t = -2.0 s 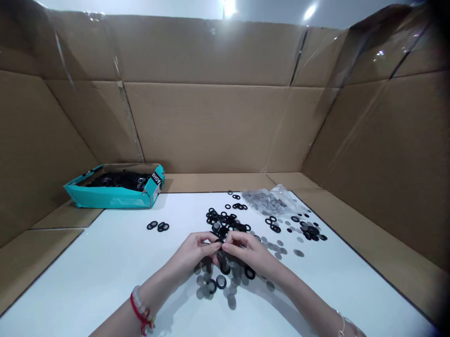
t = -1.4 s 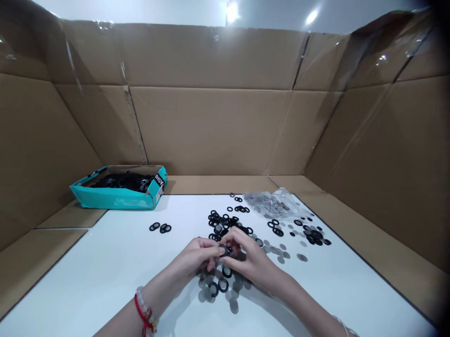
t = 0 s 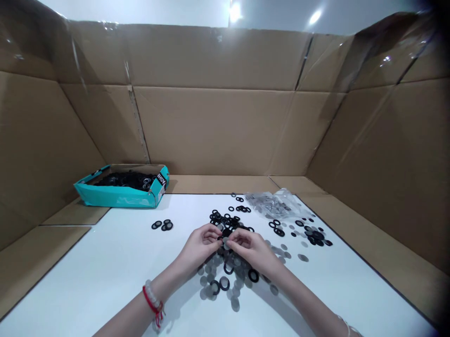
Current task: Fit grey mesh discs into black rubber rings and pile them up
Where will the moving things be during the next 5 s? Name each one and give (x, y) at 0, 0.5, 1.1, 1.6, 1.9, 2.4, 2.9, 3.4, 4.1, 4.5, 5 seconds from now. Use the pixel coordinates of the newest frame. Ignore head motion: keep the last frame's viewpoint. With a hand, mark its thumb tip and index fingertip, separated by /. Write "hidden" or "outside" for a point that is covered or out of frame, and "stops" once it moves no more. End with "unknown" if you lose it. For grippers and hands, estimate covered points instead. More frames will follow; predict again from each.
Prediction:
left hand: (225, 242)/(222, 237) (230, 244)/(226, 239) (229, 242)/(223, 233) (228, 243)/(225, 237) (228, 243)/(224, 236) (229, 239)/(222, 234) (227, 237)/(222, 232) (223, 241)/(224, 242) (224, 244)/(222, 246) (228, 245)/(226, 246) (229, 242)/(225, 242)
right hand: (227, 241)/(228, 245) (225, 245)/(228, 250) (225, 239)/(230, 250) (226, 238)/(234, 251) (224, 241)/(230, 254) (225, 238)/(231, 252) (223, 242)/(225, 248) (228, 244)/(235, 255) (225, 248)/(233, 258) (224, 247)/(232, 257) (225, 246)/(229, 254)

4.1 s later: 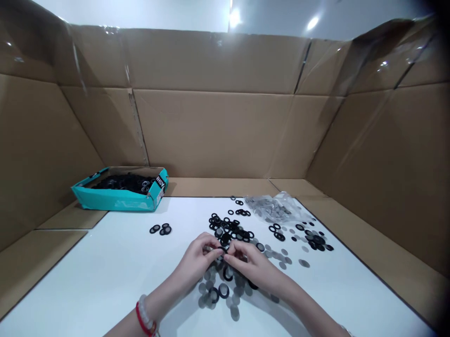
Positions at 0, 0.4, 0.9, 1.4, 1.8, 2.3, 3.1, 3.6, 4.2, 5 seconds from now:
black rubber ring: (224, 251) (225, 250) (223, 247) (223, 250) (224, 251) (188, 224) (168, 229) stops
grey mesh disc: hidden hidden (223, 247) (223, 250) (224, 251) (188, 224) (168, 229) stops
black rubber ring: hidden hidden hidden hidden hidden hidden (211, 247) (221, 245) (224, 245) (223, 248)
left hand: (223, 249)/(222, 252) (228, 251)/(226, 252) (229, 247)/(225, 247) (230, 251)/(225, 253) (228, 252)/(227, 259) (190, 225)/(190, 223) (210, 250)/(213, 251) (228, 253)/(220, 242) (230, 251)/(223, 241) (229, 250)/(227, 248)
right hand: (225, 254)/(233, 264) (224, 252)/(232, 263) (224, 251)/(229, 259) (225, 252)/(232, 264) (225, 260)/(218, 249) (226, 270)/(226, 258) (230, 250)/(228, 254) (226, 246)/(224, 243) (224, 246)/(226, 252) (225, 250)/(227, 257)

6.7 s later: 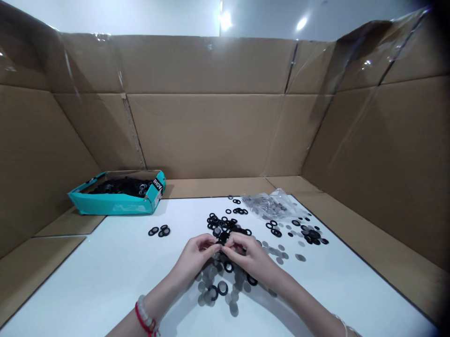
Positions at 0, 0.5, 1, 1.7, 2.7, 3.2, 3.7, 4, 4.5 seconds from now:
black rubber ring: (221, 245) (222, 247) (220, 244) (223, 250) (219, 250) (219, 253) (203, 237) (171, 232) (171, 232)
grey mesh disc: (221, 247) hidden hidden (223, 250) (219, 251) (219, 253) (203, 237) (171, 232) (171, 232)
left hand: (223, 245)/(220, 249) (225, 247)/(221, 250) (222, 244)/(220, 247) (227, 251)/(223, 245) (225, 255)/(220, 248) (224, 257)/(219, 248) (208, 238)/(204, 237) (170, 228)/(174, 227) (225, 271)/(230, 258)
right hand: (224, 248)/(230, 256) (225, 249)/(236, 258) (223, 244)/(231, 255) (222, 256)/(231, 261) (222, 254)/(230, 265) (223, 263)/(214, 251) (224, 265)/(226, 250) (234, 265)/(224, 253) (237, 251)/(224, 245)

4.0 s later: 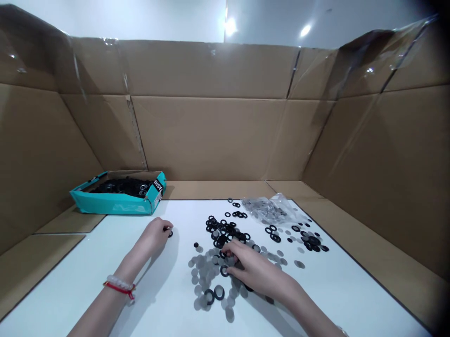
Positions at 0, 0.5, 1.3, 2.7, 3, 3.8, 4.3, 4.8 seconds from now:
left hand: (169, 228)/(173, 228) (222, 275)/(227, 262) (227, 261)/(226, 251) (224, 254)/(217, 247) (225, 257)/(216, 250) (222, 247)/(221, 244) (223, 249)/(219, 257) (224, 247)/(222, 253)
right hand: (231, 269)/(222, 256) (235, 254)/(222, 248) (222, 251)/(220, 243) (221, 245)/(229, 259) (221, 247)/(229, 261) (221, 250)/(221, 256) (223, 249)/(227, 259) (225, 248)/(227, 258)

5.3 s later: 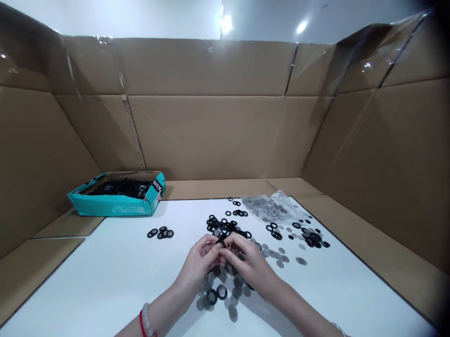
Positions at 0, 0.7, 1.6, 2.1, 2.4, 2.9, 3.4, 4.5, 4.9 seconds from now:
black rubber ring with mesh: (221, 245) (220, 245) (219, 250) (218, 250) (218, 248) (222, 252) (225, 254) (178, 228) (165, 221)
left hand: (225, 243)/(222, 244) (223, 243)/(221, 245) (221, 251)/(221, 254) (222, 250)/(222, 252) (223, 251)/(221, 256) (226, 253)/(222, 263) (228, 255)/(225, 265) (174, 224)/(178, 218) (215, 262)/(220, 260)
right hand: (223, 249)/(225, 256) (225, 249)/(225, 255) (222, 253)/(230, 263) (222, 251)/(228, 263) (223, 249)/(227, 260) (223, 260)/(216, 253) (225, 263)/(220, 257) (233, 265)/(224, 263) (234, 251)/(225, 250)

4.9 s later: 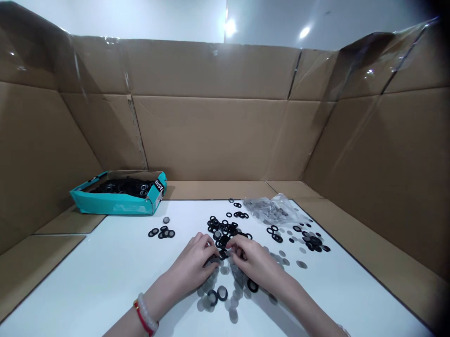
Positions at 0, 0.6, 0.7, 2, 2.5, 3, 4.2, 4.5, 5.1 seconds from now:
black rubber ring: (224, 254) (223, 253) (223, 253) (227, 246) (223, 251) (219, 245) (223, 250) stops
left hand: (216, 263)/(220, 261) (216, 257)/(224, 249) (219, 261)/(224, 252) (228, 251)/(226, 244) (231, 256)/(222, 249) (224, 244)/(218, 242) (220, 249)/(221, 252) (224, 252)/(223, 253) (226, 252)/(221, 255)
right hand: (235, 253)/(226, 252) (232, 255)/(219, 248) (231, 256)/(218, 250) (224, 252)/(226, 245) (223, 248)/(228, 259) (222, 250)/(222, 254) (228, 252)/(230, 261) (224, 254)/(232, 264) (225, 255)/(232, 265)

